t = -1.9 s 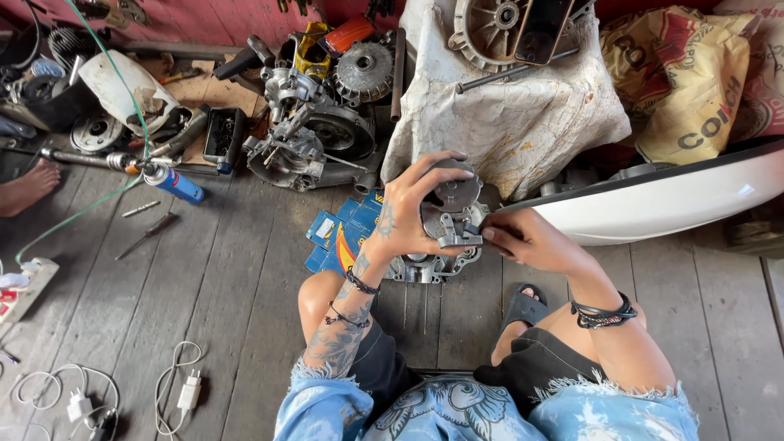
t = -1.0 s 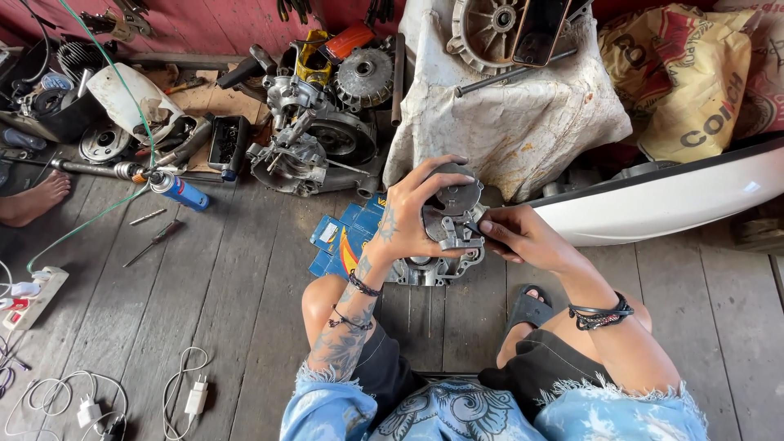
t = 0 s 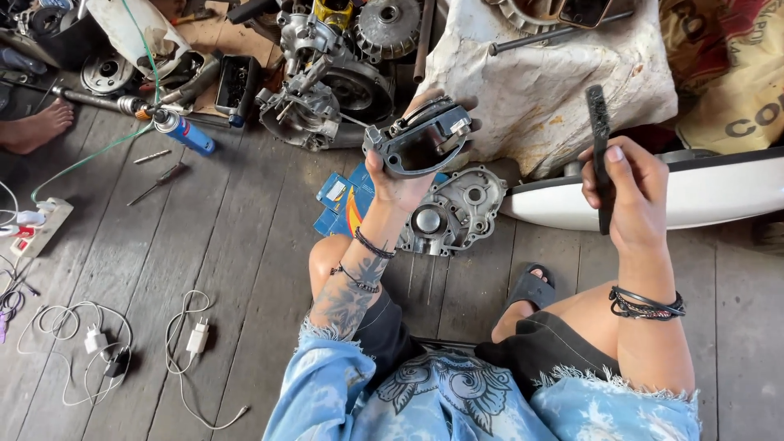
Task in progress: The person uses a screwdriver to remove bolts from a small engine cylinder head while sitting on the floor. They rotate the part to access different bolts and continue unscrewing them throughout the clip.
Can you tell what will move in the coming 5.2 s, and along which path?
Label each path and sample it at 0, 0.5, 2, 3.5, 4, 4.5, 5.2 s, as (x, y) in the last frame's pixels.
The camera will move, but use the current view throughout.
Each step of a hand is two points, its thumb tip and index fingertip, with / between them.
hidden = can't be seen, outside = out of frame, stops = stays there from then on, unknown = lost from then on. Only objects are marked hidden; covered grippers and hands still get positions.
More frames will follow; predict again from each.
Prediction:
grey metal engine part with round gear: (420, 138) (449, 143) (463, 150) (464, 148) (464, 150) (463, 147) (469, 154)
long black brush-like tool: (600, 159) (546, 180) (550, 173) (564, 175) (576, 170) (570, 153) (557, 167)
left hand: (372, 155)/(444, 92) (431, 147)/(471, 105) (420, 116)/(477, 142) (426, 115)/(478, 140) (419, 121)/(470, 145) (418, 119)/(478, 150) (427, 125)/(476, 149)
right hand: (608, 144)/(585, 164) (542, 182)/(543, 174) (545, 183)/(559, 167) (552, 183)/(569, 168) (559, 171)/(579, 162) (562, 161)/(589, 153) (527, 170)/(550, 162)

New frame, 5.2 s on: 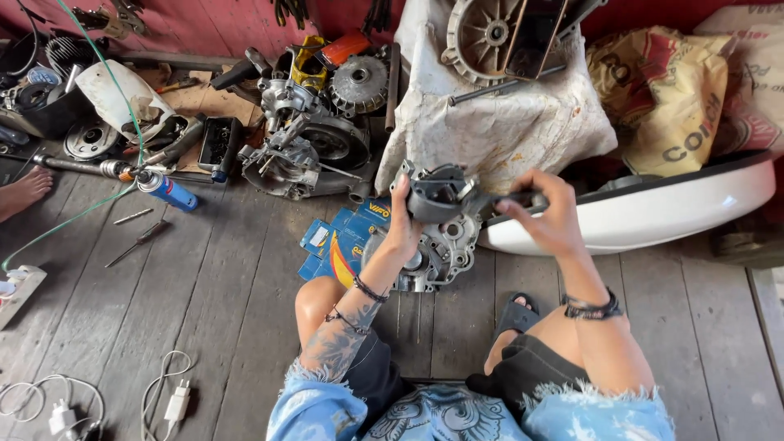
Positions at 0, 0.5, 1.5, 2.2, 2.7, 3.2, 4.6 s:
grey metal engine part with round gear: (437, 194) (427, 188) (431, 191) (423, 196) (437, 213) (446, 221) (436, 213)
long black brush-like tool: (517, 200) (512, 203) (542, 171) (519, 210) (511, 215) (509, 219) (520, 211)
left hand: (397, 171)/(443, 189) (384, 165)/(435, 179) (392, 171)/(444, 191) (392, 205)/(446, 163) (417, 251)/(464, 175) (453, 259)/(472, 185) (400, 228)/(462, 173)
right hand: (491, 204)/(510, 195) (499, 212)/(515, 199) (531, 171)/(545, 174) (508, 217)/(526, 211) (496, 226)/(520, 214) (493, 233)/(515, 219) (505, 218)/(525, 212)

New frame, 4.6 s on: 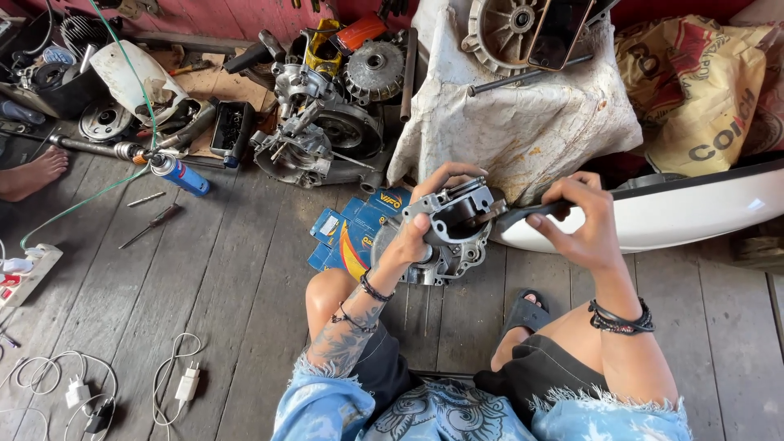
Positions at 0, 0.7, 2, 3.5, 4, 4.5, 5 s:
grey metal engine part with round gear: (456, 211) (449, 205) (447, 198) (458, 212) (451, 206) (449, 202) (463, 210)
long black brush-like tool: (541, 211) (533, 209) (508, 212) (543, 213) (539, 212) (594, 183) (563, 208)
left hand: (419, 226)/(484, 170) (421, 224)/(472, 160) (416, 196)/(474, 163) (427, 215)/(489, 183) (422, 206)/(480, 176) (433, 226)/(472, 174) (481, 243)/(473, 175)
right hand: (526, 217)/(546, 211) (516, 214)/(537, 212) (503, 215)/(503, 210) (528, 214)/(524, 214) (524, 216)/(519, 213) (587, 184)/(585, 176) (508, 216)/(517, 209)

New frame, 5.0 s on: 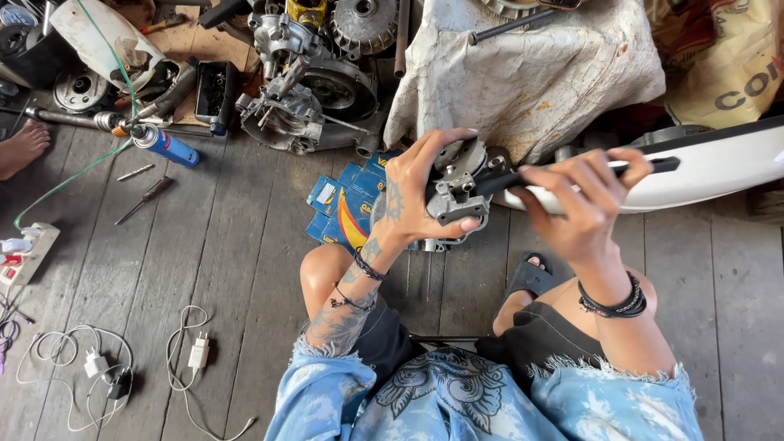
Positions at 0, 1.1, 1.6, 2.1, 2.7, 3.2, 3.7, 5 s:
grey metal engine part with round gear: (459, 181) (466, 199) (466, 208) (464, 206) (467, 204) (470, 202) (470, 191) (467, 177)
long black brush-like tool: (573, 173) (584, 176) (573, 182) (579, 172) (590, 168) (607, 166) (533, 199) (527, 187)
left hand: (479, 219)/(472, 139) (490, 254)/(476, 149) (474, 272)/(488, 161) (476, 265)/(483, 158) (491, 270)/(489, 156) (494, 270)/(489, 154) (490, 263)/(459, 127) (490, 231)/(446, 105)
right hand: (510, 184)/(521, 175) (514, 189)/(527, 180) (534, 195)/(546, 190) (532, 190)/(539, 183) (525, 187)/(540, 180) (521, 186)/(540, 179) (509, 197)/(520, 192) (497, 194)/(508, 187)

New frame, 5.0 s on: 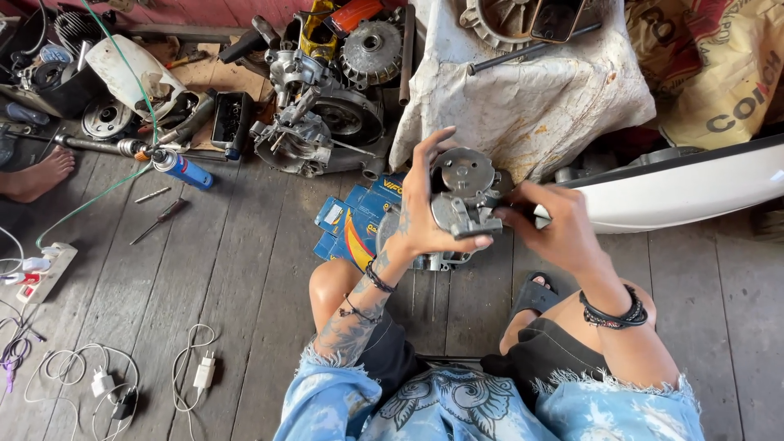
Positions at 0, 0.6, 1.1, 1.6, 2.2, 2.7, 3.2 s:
grey metal engine part with round gear: (467, 192) (468, 191) (476, 210) (480, 211) (486, 206) (475, 203) (478, 203)
long black brush-like tool: (524, 203) (591, 185) (555, 187) (555, 190) (567, 185) (562, 181) (544, 186)
left hand: (489, 243)/(446, 128) (468, 224)/(484, 144) (465, 252)/(502, 164) (486, 247)/(500, 152) (496, 234)/(496, 154) (485, 230)/(487, 149) (486, 231)/(486, 151)
right hand: (496, 210)/(506, 204) (519, 203)/(537, 190) (503, 222)/(522, 198) (512, 224)/(536, 202) (526, 204)/(552, 196) (515, 206)/(542, 190) (492, 218)/(520, 202)

